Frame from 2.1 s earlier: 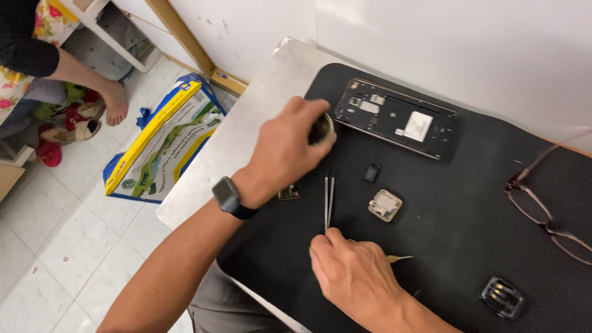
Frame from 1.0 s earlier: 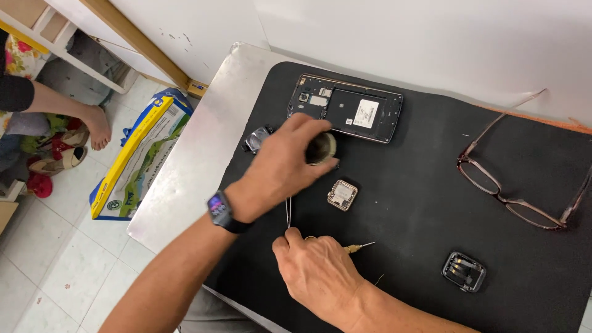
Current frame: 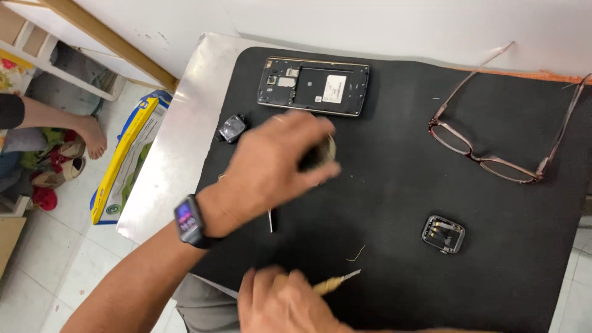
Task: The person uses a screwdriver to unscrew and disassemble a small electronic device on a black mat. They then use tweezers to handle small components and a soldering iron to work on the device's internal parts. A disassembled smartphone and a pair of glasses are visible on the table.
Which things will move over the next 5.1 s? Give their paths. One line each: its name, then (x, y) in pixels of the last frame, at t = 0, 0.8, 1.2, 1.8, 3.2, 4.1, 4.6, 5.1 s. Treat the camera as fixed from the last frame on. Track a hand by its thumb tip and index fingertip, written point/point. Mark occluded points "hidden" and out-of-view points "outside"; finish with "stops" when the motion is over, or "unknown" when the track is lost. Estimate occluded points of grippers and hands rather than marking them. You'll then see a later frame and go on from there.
small round metal speaker: (319, 154) (330, 204) (328, 206) (330, 209) (330, 215) (325, 208) (337, 206) (336, 205)
gold precision screwdriver: (320, 289) (311, 306) (349, 291) (423, 261) (383, 231) (393, 221) (386, 221) (387, 220)
left hand: (336, 170)/(331, 132) (317, 174)/(352, 185) (314, 179)/(352, 185) (317, 189)/(353, 183) (316, 186)/(357, 187) (308, 179)/(349, 181) (314, 176)/(356, 177) (316, 179)/(353, 181)
right hand: (258, 283)/(256, 275) outside/(292, 329) (294, 322)/(281, 317) (381, 221)/(378, 210) (357, 213)/(354, 203) (361, 209)/(358, 194) (358, 215)/(358, 190) (359, 218)/(359, 191)

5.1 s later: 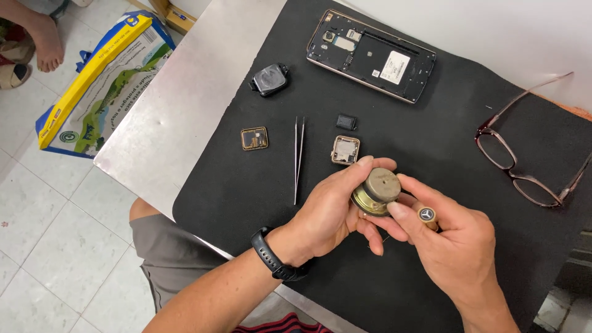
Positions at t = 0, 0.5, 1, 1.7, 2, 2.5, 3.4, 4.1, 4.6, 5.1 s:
small round metal speaker: (376, 191) (380, 183) (396, 176) (396, 173) (391, 169) (394, 170) (393, 170) (390, 171) (390, 171) (398, 180)
gold precision screwdriver: (428, 217) (430, 210) (450, 199) (460, 212) (449, 231) (406, 237) (401, 245) (431, 248) (472, 244) (455, 242)
left hand: (369, 159)/(400, 170) (364, 156)/(391, 153) (369, 169)/(382, 136) (369, 170)/(388, 134) (366, 165)/(384, 136) (370, 169)/(387, 139) (367, 170)/(386, 135) (363, 166)/(388, 135) (363, 166)/(393, 136) (373, 184)/(394, 135)
right hand: (397, 209)/(403, 181) (401, 199)/(404, 178) (421, 187)/(412, 172) (419, 195)/(424, 181) (415, 202)/(423, 189) (392, 206)/(401, 190) (393, 210)/(399, 194) (402, 213)/(410, 190) (432, 211)/(427, 197) (418, 208)/(418, 201)

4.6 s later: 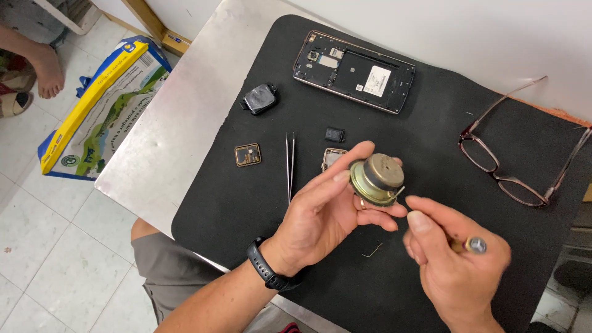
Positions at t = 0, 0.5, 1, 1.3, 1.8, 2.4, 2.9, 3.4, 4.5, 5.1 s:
small round metal speaker: (377, 179) (384, 186) (389, 190) (385, 195) (381, 199) (379, 204) (401, 192) (392, 195) stops
gold precision screwdriver: (458, 244) (441, 243) (432, 239) (453, 243) (434, 260) (429, 244) (443, 219) (554, 280) (498, 259) (425, 247)
open gold smartwatch body: (334, 159) (334, 159) (334, 159) (334, 159) (334, 159) (334, 159) (334, 159) (334, 159) (338, 175) (334, 188)
left hand: (348, 175)/(376, 145) (358, 192)/(376, 145) (366, 198)/(382, 149) (357, 193)/(387, 150) (354, 184)/(392, 155) (359, 183)/(399, 171) (386, 178)/(397, 161) (353, 212)/(355, 200) (344, 185)/(347, 172) (321, 195)/(358, 179)
right hand: (418, 214)/(413, 202) (405, 213)/(404, 205) (405, 211)/(401, 212) (430, 210)/(420, 216) (417, 210)/(415, 207) (388, 220)/(413, 192) (423, 214)/(428, 193) outside/(563, 249) (480, 242)/(496, 257) (404, 245)/(413, 226)

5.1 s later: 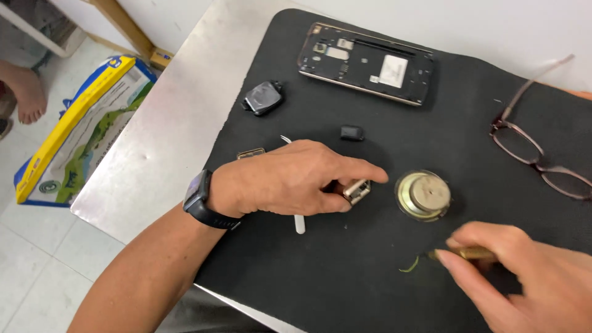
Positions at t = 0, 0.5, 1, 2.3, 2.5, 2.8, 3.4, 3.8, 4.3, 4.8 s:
gold precision screwdriver: (476, 253) (471, 252) (472, 247) (523, 193) (524, 191) (531, 191) (537, 188) (526, 187) (510, 193) (455, 216)
left hand: (344, 201)/(387, 178) (343, 207)/(388, 182) (347, 210)/(380, 183) (347, 211)/(377, 183) (348, 210)/(377, 183) (349, 210)/(378, 184) (349, 211)/(380, 185) (346, 220)/(377, 194) (343, 213)/(372, 190) (339, 208)/(365, 197)
right hand: (448, 253)/(457, 229) (442, 257)/(456, 215) (442, 246)/(457, 209) (491, 179)/(552, 167) (493, 177)/(554, 160) (505, 178)/(569, 157) (530, 167)/(572, 149) (520, 172)/(571, 147) (508, 187)/(553, 152) (441, 208)/(478, 188)

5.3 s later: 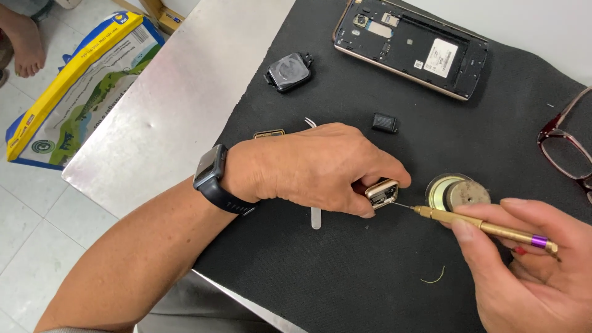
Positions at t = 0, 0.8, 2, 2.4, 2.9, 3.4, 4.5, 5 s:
gold precision screwdriver: (481, 226) (474, 229) (478, 225) (480, 222) (490, 229) (474, 240) (458, 234) (460, 234)
open gold smartwatch body: (382, 193) (383, 198) (382, 196) (380, 197) (378, 200) (371, 205) (369, 211) (371, 214)
left hand: (370, 209)/(400, 193) (370, 216)/(412, 193) (362, 207)/(407, 184) (366, 208)/(398, 195) (385, 190)/(366, 196) (375, 188)/(364, 201) (371, 192)/(360, 206) (371, 190)/(358, 205)
right hand: (457, 218)/(511, 201) (448, 214)/(499, 202) (460, 211)/(505, 197) (462, 211)/(506, 194) (475, 219)/(522, 205) (474, 229)/(496, 229) (460, 221)/(478, 223) (462, 218)/(480, 221)

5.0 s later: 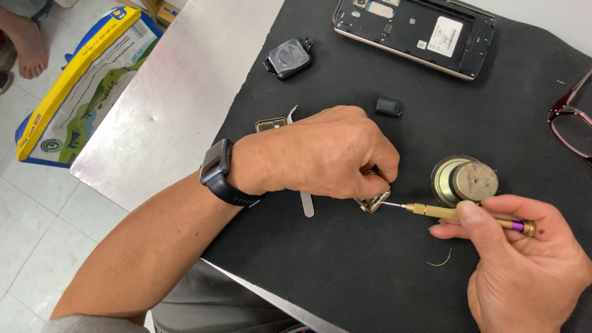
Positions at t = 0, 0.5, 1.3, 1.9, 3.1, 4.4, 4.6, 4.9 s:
gold precision screwdriver: (464, 216) (463, 218) (465, 232) (468, 229) outside outside outside (580, 279)
open gold smartwatch body: (373, 198) (372, 198) (375, 198) (375, 200) (406, 219) (394, 218) stops
left hand: (372, 174)/(360, 189) (372, 176)/(364, 194) (371, 175)/(362, 189) (372, 178)/(365, 189) (388, 230)/(437, 199) (516, 190)/(495, 195) (519, 183)/(498, 181) (411, 199)/(397, 185)
right hand: (467, 200)/(485, 203) (464, 199)/(484, 207) (460, 217)/(478, 223) (465, 213)/(495, 214) outside outside outside (555, 287)/(569, 239)

